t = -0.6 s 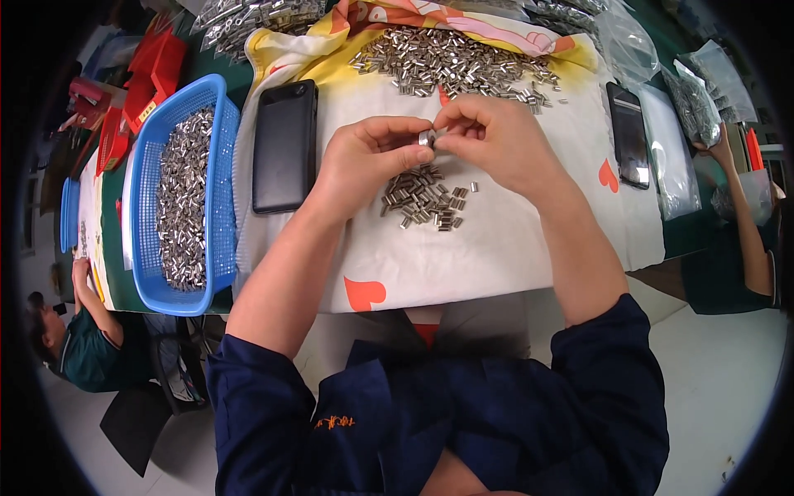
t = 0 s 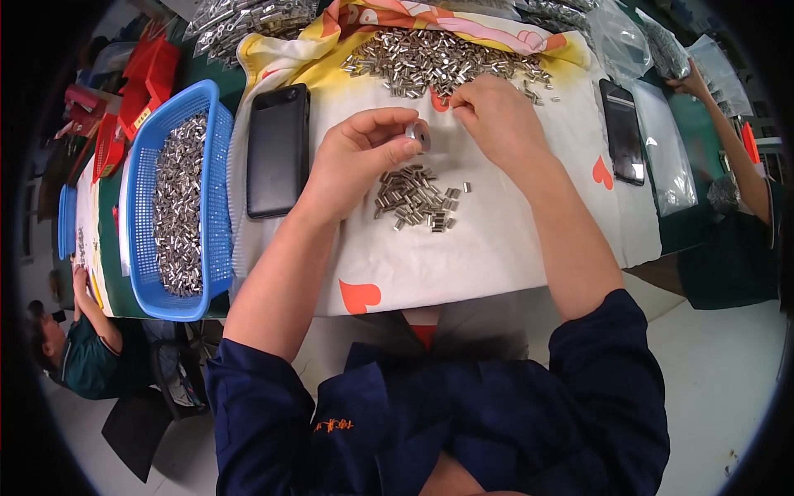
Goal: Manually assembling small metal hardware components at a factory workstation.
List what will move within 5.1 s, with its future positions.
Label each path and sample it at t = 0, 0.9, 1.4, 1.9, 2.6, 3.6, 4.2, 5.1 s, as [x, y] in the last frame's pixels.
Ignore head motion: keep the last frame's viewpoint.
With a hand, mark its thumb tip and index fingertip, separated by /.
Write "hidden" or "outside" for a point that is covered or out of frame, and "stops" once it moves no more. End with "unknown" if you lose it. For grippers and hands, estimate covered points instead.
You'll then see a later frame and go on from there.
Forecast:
round metal disc with center hole: [419, 134] [416, 138] [420, 139] [412, 130] [412, 134] [408, 130] [398, 124] [413, 149]
small metal sleeve: [452, 104] [423, 141] hidden hidden hidden hidden hidden hidden
left hand: [414, 143]/[417, 119] [412, 147]/[413, 124] [418, 148]/[419, 127] [405, 136]/[409, 111] [413, 145]/[411, 121] [397, 135]/[404, 114] [370, 123]/[399, 102] [381, 134]/[405, 133]
right hand: [462, 107]/[460, 102] [439, 139]/[434, 128] [458, 105]/[454, 99] [437, 131]/[431, 123] [436, 135]/[434, 130] [440, 137]/[427, 130] [448, 111]/[437, 102] [434, 187]/[414, 143]

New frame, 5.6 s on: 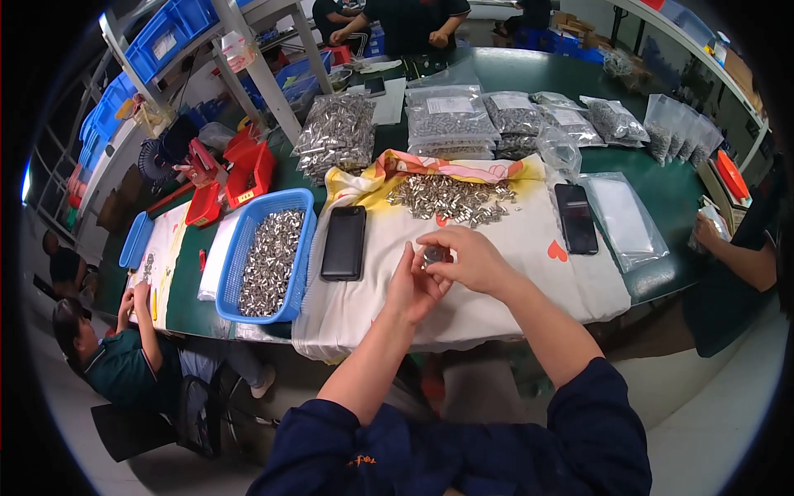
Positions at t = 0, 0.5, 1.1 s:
round metal disc with center hole: [433, 255] [426, 250] [495, 253]
left hand: [409, 243]/[432, 242] [415, 238]/[434, 234] [431, 268]/[430, 259]
right hand: [433, 269]/[423, 240] [430, 265]/[416, 226] [496, 251]/[495, 225]

